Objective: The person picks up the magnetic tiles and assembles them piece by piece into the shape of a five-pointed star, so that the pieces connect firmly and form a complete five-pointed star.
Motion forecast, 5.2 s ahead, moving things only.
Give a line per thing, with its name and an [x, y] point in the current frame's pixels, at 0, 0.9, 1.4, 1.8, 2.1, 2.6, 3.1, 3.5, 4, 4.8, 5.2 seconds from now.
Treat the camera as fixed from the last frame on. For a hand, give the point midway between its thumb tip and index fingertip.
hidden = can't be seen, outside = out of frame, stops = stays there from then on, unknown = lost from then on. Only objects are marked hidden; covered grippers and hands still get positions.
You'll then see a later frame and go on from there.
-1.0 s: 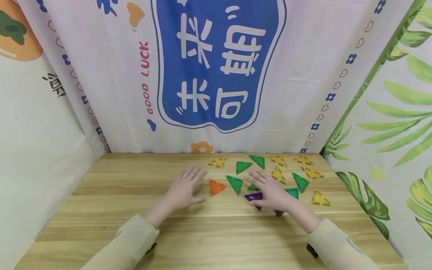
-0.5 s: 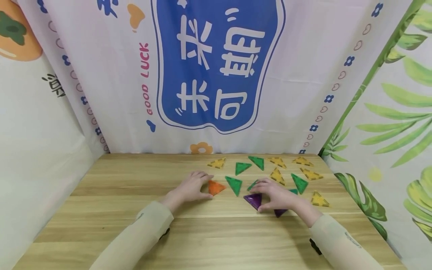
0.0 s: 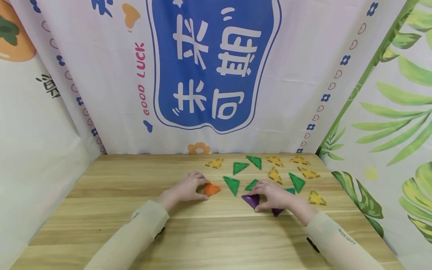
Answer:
orange triangle tile: [211, 190] [200, 203] [199, 204] [199, 204] [199, 204] [198, 204] [201, 204] [201, 204] [200, 204] [197, 207] [197, 207]
purple triangle tile: [252, 200] [252, 200] [252, 200] [251, 200] [240, 201] [218, 199] [211, 199] [212, 198] [212, 199] [209, 202] [208, 201]
left hand: [203, 190] [192, 200] stops
right hand: [245, 202] [246, 202] [246, 202] [244, 203] [233, 203] [211, 201] [204, 201] [206, 199] [230, 194] [266, 202] [266, 205]

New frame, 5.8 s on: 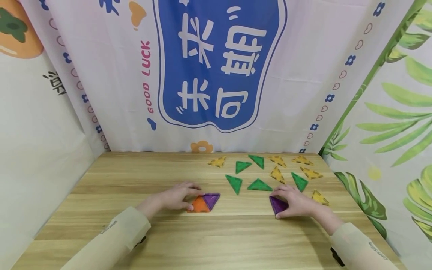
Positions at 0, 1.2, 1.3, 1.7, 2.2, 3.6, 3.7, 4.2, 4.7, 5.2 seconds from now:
purple triangle tile: [277, 205] [235, 205] [233, 206] [230, 206] [229, 204] [222, 202] [222, 201] stops
right hand: [265, 205] [226, 207] [225, 208] [224, 207] [228, 204] [238, 192] [246, 188] [278, 188] [286, 194] [284, 194]

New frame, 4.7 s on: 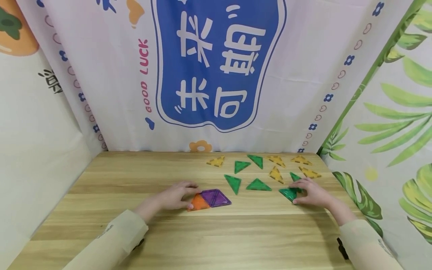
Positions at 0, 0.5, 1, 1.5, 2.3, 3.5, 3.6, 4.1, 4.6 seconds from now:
teal triangle tile: [289, 194] [289, 193] [286, 198] [274, 198] [235, 202] [205, 222] [203, 221] [199, 219] [198, 217]
right hand: [284, 194] [283, 194] [280, 192] [269, 190] [235, 199] [204, 215] [203, 215] stops

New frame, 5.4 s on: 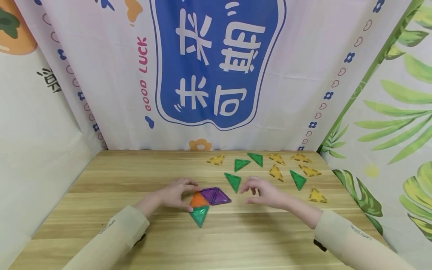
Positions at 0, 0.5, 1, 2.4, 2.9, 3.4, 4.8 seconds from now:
yellow triangle tile: [317, 197] [317, 197] [317, 197] [305, 188] [283, 182] [258, 185] [235, 209]
right hand: [237, 197] [275, 183] [302, 183] [294, 187] [272, 183] [248, 186] [231, 208]

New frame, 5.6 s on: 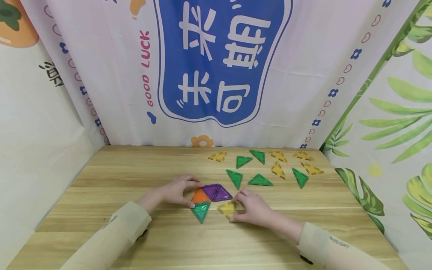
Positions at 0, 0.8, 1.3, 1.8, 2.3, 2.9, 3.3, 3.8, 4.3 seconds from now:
orange triangle tile: hidden [200, 197] [200, 196] [196, 197] [183, 196] [170, 193] [161, 190] [161, 191] hidden
purple triangle tile: [211, 191] [211, 191] [211, 191] [207, 191] [193, 190] [181, 187] [173, 186] [173, 188] hidden
purple triangle tile: [221, 194] [221, 194] [221, 194] [218, 194] [205, 192] [192, 189] [184, 189] stops
teal triangle tile: [200, 211] [200, 211] [200, 211] [197, 211] [183, 210] [169, 206] [160, 205] [165, 201] [165, 201]
yellow triangle tile: [227, 209] [225, 207] [224, 206] [220, 207] [206, 204] [192, 202] [183, 201] stops
right hand: [225, 210] [221, 210] [220, 206] [238, 191] [251, 180] stops

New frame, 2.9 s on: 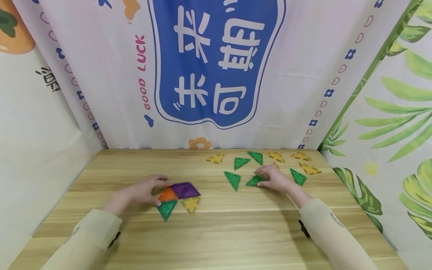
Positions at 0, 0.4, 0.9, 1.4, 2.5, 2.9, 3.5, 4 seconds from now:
orange triangle tile: [167, 195] [159, 193] [158, 194] hidden hidden hidden hidden hidden
purple triangle tile: [179, 189] [171, 188] [170, 191] hidden hidden hidden hidden hidden
teal triangle tile: [166, 208] [157, 207] [162, 203] [162, 203] [162, 203] [162, 203] [162, 203] hidden
yellow triangle tile: [190, 204] [181, 203] stops
yellow triangle tile: [216, 158] [216, 158] [216, 158] [216, 158] [214, 167] [210, 173] [209, 181] [208, 180]
left hand: [161, 193] [154, 192] [174, 176] [200, 170] [205, 175] [201, 181] [198, 188] [200, 177]
right hand: [250, 178] [250, 179] [250, 179] [250, 179] [249, 179] [250, 179] [249, 177] [231, 179]

